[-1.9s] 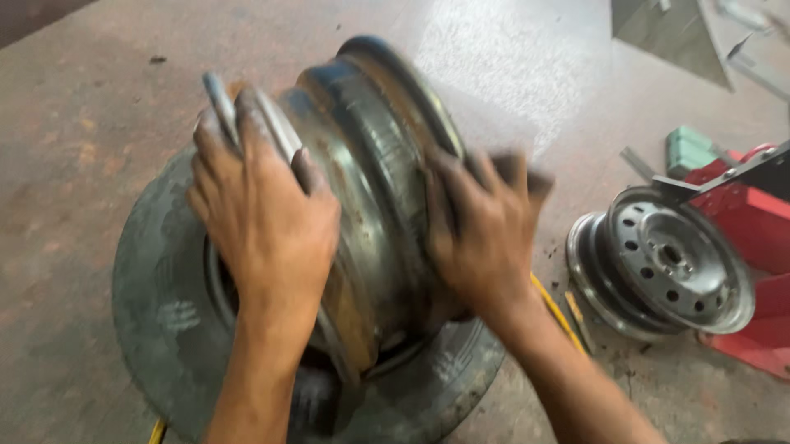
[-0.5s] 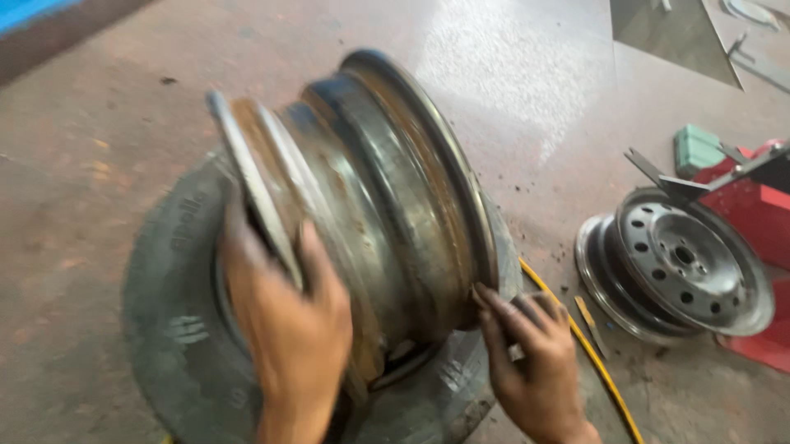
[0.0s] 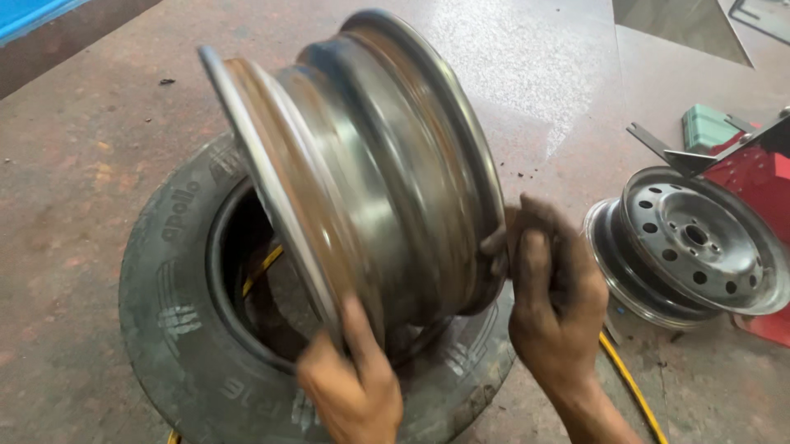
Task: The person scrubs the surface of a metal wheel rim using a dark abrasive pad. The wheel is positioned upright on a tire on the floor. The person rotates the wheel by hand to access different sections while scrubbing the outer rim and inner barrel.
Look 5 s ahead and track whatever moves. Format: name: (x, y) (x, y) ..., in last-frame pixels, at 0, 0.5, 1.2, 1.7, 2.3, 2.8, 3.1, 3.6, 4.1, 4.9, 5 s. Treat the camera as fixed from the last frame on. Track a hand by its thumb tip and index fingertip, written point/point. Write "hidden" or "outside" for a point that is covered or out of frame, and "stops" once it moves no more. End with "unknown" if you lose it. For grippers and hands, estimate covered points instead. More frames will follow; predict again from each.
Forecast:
rusty steel wheel rim: (364, 191) (364, 218) (369, 207) (367, 209) (362, 197) (364, 202) (367, 208) (364, 208) (369, 209) (370, 189) (378, 209)
dark abrasive pad: (516, 228) (465, 200) (441, 140) (429, 109) (421, 123) (446, 141) (450, 166) (453, 176) (465, 215) (495, 243) (531, 235)
left hand: (352, 303)/(360, 325) (331, 176)/(229, 135) (323, 161)/(291, 113) (326, 164)/(294, 111) (333, 163)/(298, 105) (330, 163)/(297, 112) (330, 167)/(299, 112) (335, 166)/(299, 110) (330, 163)/(299, 112) (358, 283)/(303, 249) (369, 333)/(329, 330)
right hand: (528, 240)/(526, 210) (461, 209)/(462, 184) (427, 145)/(439, 150) (417, 105)/(423, 115) (411, 114)/(424, 128) (450, 148)/(443, 134) (439, 169)/(440, 145) (454, 184)/(450, 159) (459, 215)/(460, 191) (500, 258)/(494, 222) (537, 259)/(527, 228)

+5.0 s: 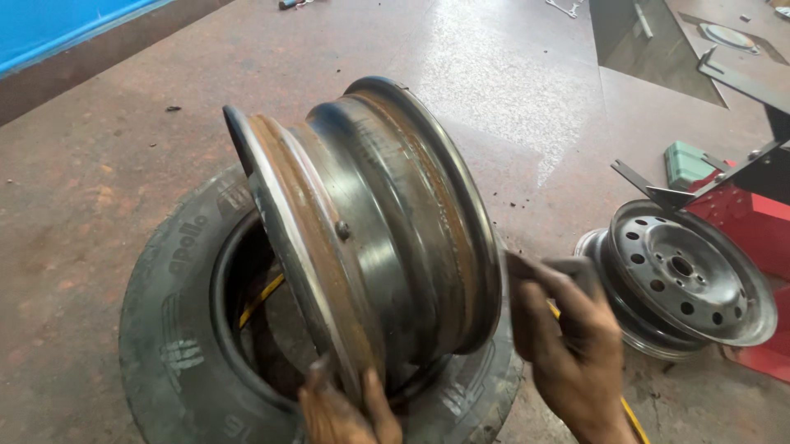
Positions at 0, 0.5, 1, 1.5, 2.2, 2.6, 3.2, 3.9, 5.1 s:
rusty steel wheel rim: (373, 241) (380, 250) (378, 260) (366, 250) (377, 258) (377, 254) (370, 249) (369, 245) (369, 240)
dark abrasive pad: (518, 269) (507, 234) (433, 163) (451, 208) (379, 128) (378, 121) (423, 185) (449, 217) (411, 153)
left hand: (367, 362)/(327, 360) (333, 240)/(329, 277) (355, 187)/(326, 162) (336, 208)/(326, 175) (342, 216)/(336, 174) (345, 217)/(337, 173) (345, 216)/(339, 174) (347, 219)/(338, 175) (350, 222)/(343, 174)
right hand: (525, 291)/(515, 262) (502, 246)/(506, 226) (437, 173)/(436, 164) (444, 198)/(441, 184) (392, 150)/(388, 121) (386, 145)/(390, 119) (430, 244)/(429, 169) (468, 235)/(457, 202) (434, 182)/(425, 151)

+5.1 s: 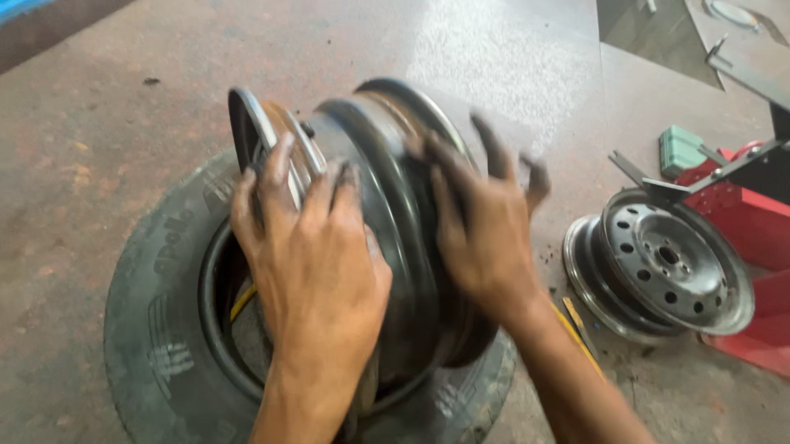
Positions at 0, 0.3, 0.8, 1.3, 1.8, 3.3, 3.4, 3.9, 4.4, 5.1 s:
rusty steel wheel rim: (377, 244) (380, 245) (377, 245) (382, 255) (381, 255) (389, 256) (390, 254) (384, 254) (377, 252) (373, 253)
dark abrasive pad: (420, 150) (416, 142) (434, 188) (408, 141) (442, 202) (477, 289) (549, 287) (494, 261) (469, 236) (424, 178)
left hand: (356, 226)/(349, 174) (357, 224)/(350, 180) (358, 231)/(349, 181) (357, 228)/(348, 184) (363, 232)/(352, 182) (357, 228)/(350, 186) (359, 242)/(352, 199) (455, 212)/(435, 162) (416, 211)/(390, 162) (438, 182)/(392, 192)
right hand: (444, 182)/(434, 148) (432, 165)/(424, 135) (444, 213)/(437, 170) (426, 162)/(411, 140) (450, 233)/(453, 187) (488, 320)/(486, 278) (573, 312)/(566, 278) (503, 270)/(504, 255) (464, 236)/(469, 232) (460, 246)/(444, 174)

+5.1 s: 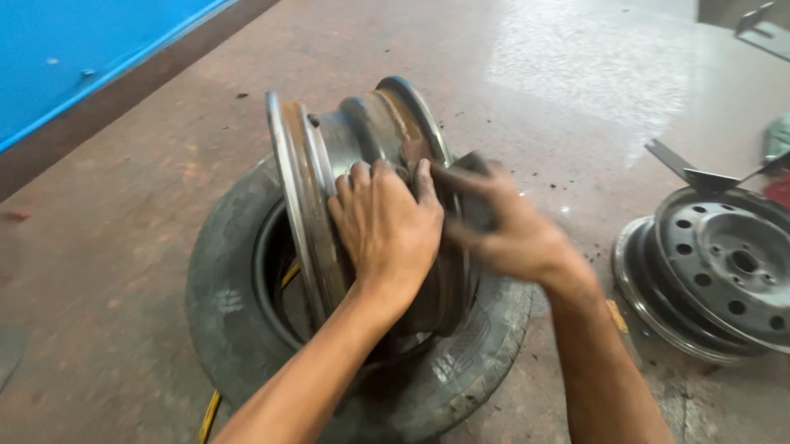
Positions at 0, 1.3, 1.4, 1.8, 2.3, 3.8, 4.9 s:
rusty steel wheel rim: (370, 222) (349, 202) (349, 206) (351, 209) (345, 206) (334, 207) (340, 208)
dark abrasive pad: (417, 158) hidden hidden hidden (423, 213) hidden (396, 227)
left hand: (426, 161)/(392, 171) (413, 159)/(402, 160) (395, 139)/(390, 140) (397, 149)/(389, 139) (410, 209)/(401, 198) (398, 229)/(395, 228) (413, 227)/(408, 220)
right hand: (443, 218)/(432, 154) (407, 50)/(387, 52) (403, 51)/(378, 58) (401, 61)/(380, 61) (382, 66)/(375, 43) (366, 58)/(353, 47) (376, 48)/(360, 38)

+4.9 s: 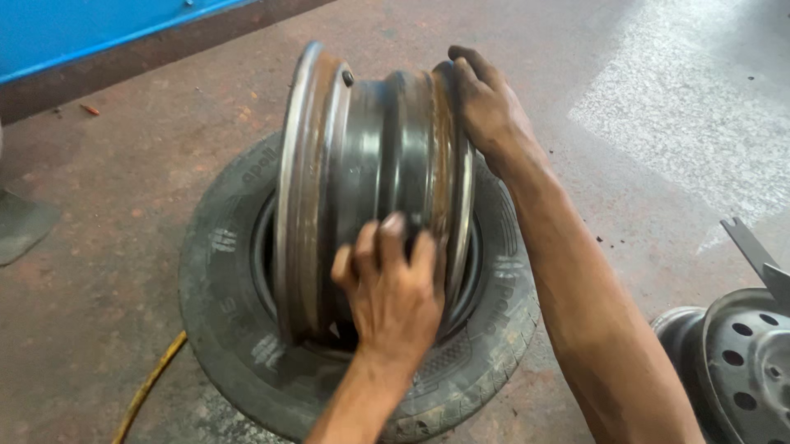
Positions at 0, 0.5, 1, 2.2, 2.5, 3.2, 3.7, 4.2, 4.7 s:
left hand: (436, 240)/(435, 231) (414, 219)/(420, 202) (423, 239)/(420, 225) (434, 198)/(431, 184) (433, 186)/(434, 172) (422, 254)/(419, 245) (425, 253)/(414, 253) (426, 192)/(426, 177) (428, 204)/(422, 195)
right hand: (462, 62)/(454, 53) (457, 71)/(454, 57) (459, 81)/(452, 70) (484, 56)/(477, 40) (488, 56)/(480, 44) (474, 70)/(464, 59) (467, 61)/(464, 54) (471, 67)/(464, 58) (472, 67)/(463, 60)

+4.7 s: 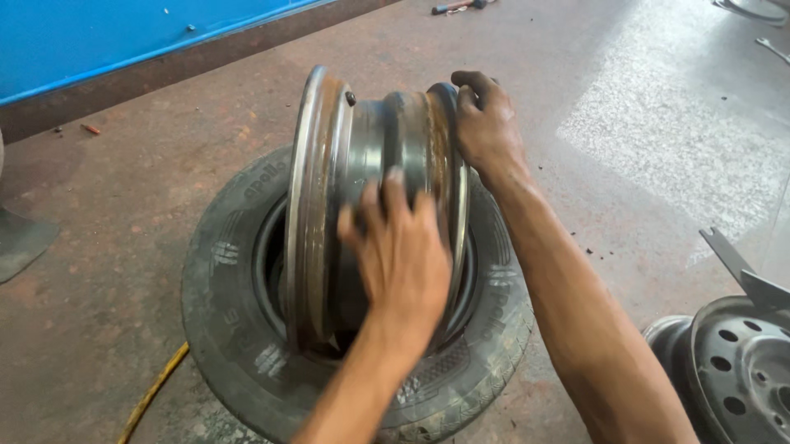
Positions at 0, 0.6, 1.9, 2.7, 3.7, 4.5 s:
left hand: (431, 214)/(424, 206) (422, 211)/(428, 190) (422, 232)/(425, 213) (421, 183)/(420, 174) (431, 284)/(410, 289) (423, 232)/(429, 216)

